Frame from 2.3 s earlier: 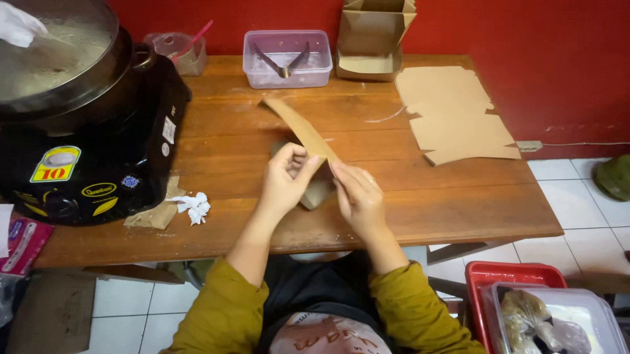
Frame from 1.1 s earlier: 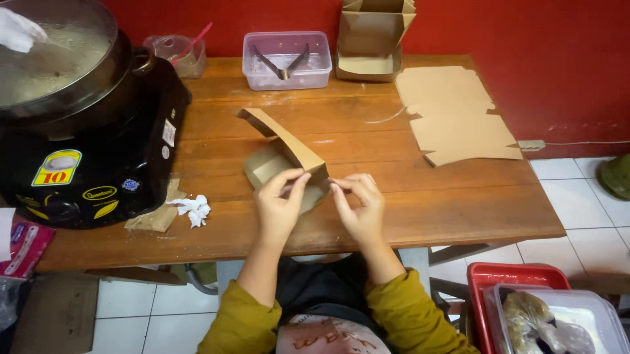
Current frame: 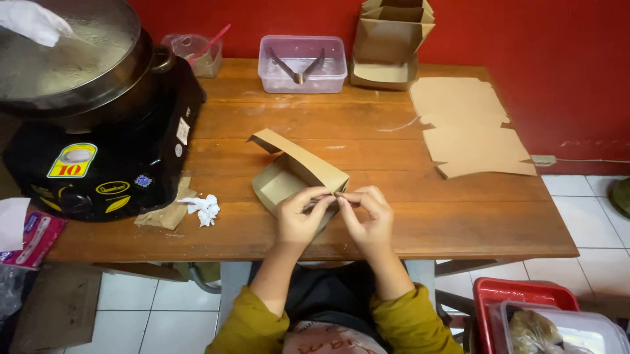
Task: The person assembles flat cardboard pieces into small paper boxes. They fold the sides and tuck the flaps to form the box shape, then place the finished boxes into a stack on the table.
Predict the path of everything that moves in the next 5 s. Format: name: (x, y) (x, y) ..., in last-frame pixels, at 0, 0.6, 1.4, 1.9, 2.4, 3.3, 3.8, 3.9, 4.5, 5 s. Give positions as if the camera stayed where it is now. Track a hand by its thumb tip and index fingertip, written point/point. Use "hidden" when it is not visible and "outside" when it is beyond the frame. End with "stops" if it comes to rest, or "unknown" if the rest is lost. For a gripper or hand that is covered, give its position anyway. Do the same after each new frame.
brown cardboard box: (295, 175) (300, 166) (300, 157) (302, 164) (323, 190) (333, 175) (344, 145) (312, 129) (299, 149) (300, 148)
left hand: (333, 198)/(331, 189) (329, 196)/(329, 189) (321, 182)/(314, 174) (299, 172)/(294, 178) (315, 185)/(309, 188) (325, 143)/(320, 139) (341, 145)/(341, 146) (347, 142)/(344, 145) (345, 149)/(345, 148) (345, 150)/(347, 150)
right hand: (339, 199)/(340, 196) (337, 202)/(340, 200) (321, 199)/(321, 193) (323, 212)/(313, 203) (360, 180)/(358, 158) (339, 157)/(341, 149) (345, 135)/(356, 122) (348, 134)/(348, 103) (355, 145)/(361, 150) (350, 149)/(358, 151)

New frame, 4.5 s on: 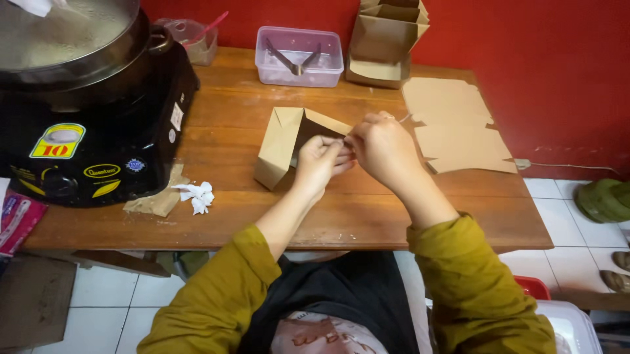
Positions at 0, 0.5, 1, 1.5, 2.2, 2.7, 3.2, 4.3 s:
brown cardboard box: (298, 140) (299, 139) (303, 141) (300, 141) (297, 140) (295, 143) (298, 149) (284, 140)
left hand: (343, 141)/(343, 141) (343, 142)/(345, 143) (344, 145)/(345, 146) (343, 148)/(342, 148) (338, 154)/(335, 152) (339, 159)/(338, 153) (341, 163)/(340, 155) (316, 150)/(318, 147)
right hand: (354, 137)/(360, 142) (350, 141)/(357, 144) (354, 146)/(358, 147) (347, 151)/(352, 152) (349, 154)/(355, 155) (345, 163)/(353, 159) (349, 161)/(355, 161) (328, 154)/(328, 155)

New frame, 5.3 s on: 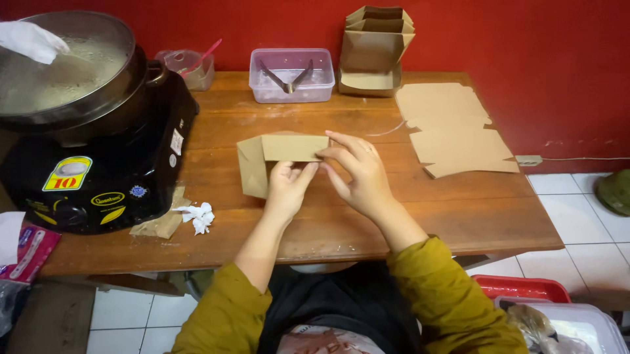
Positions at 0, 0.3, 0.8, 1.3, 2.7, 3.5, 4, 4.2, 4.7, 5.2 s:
brown cardboard box: (276, 157) (275, 159) (261, 177) (268, 185) (330, 205) (344, 225) (347, 230) (345, 229) (342, 229) (347, 234)
left hand: (319, 163)/(312, 148) (320, 162)/(316, 147) (314, 159)/(308, 151) (326, 173)/(315, 160) (291, 149)/(294, 122) (293, 177)/(306, 159) (293, 183)/(306, 167) (295, 188)/(306, 160) (306, 189)/(312, 175) (310, 179)/(312, 159)
right hand: (324, 165)/(321, 153) (323, 160)/(322, 149) (319, 157)/(318, 152) (328, 149)/(328, 145) (394, 176)/(382, 153) (392, 182)/(388, 157) (397, 188)/(385, 148) (390, 185)/(388, 146) (375, 179)/(379, 154) (381, 177)/(375, 153)

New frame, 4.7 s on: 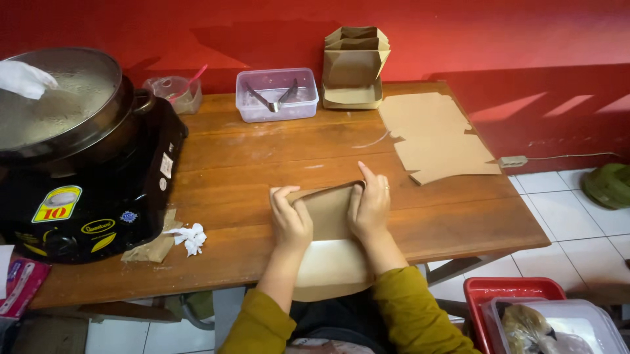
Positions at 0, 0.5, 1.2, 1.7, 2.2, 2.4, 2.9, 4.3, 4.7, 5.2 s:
brown cardboard box: (330, 239) (334, 243) (327, 252) (332, 250) (332, 251) (335, 255) (340, 259) (351, 124) (360, 89) (361, 81)
left hand: (293, 202)/(297, 188) (296, 192)/(297, 173) (300, 190)/(298, 200) (297, 180)/(294, 202) (300, 181)/(292, 204) (304, 188)/(290, 213) (307, 186)/(303, 209) (331, 152)/(314, 131) (338, 110)/(325, 90) (326, 88)/(322, 83)
right hand: (358, 188)/(361, 163) (363, 186)/(356, 163) (375, 179)/(370, 198) (369, 181)/(368, 196) (365, 181)/(358, 193) (368, 184)/(365, 199) (376, 182)/(372, 198) (391, 148)/(390, 146) (397, 103)/(392, 104) (384, 86)/(387, 75)

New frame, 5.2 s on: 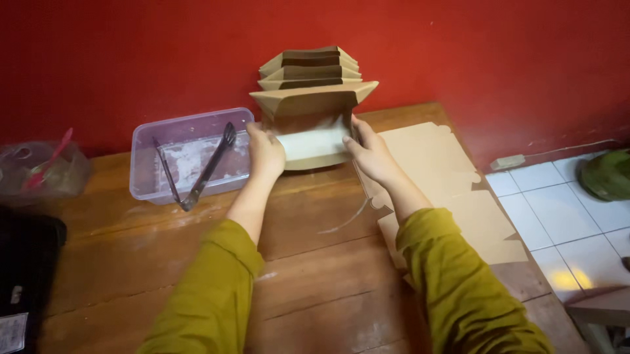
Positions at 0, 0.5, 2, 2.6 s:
left hand: (268, 134)/(262, 126) (269, 121)/(267, 116) (269, 125)/(258, 130) (260, 120)/(254, 116)
right hand: (345, 138)/(348, 117) (344, 124)/(341, 115) (341, 135)/(343, 137) (344, 131)/(350, 134)

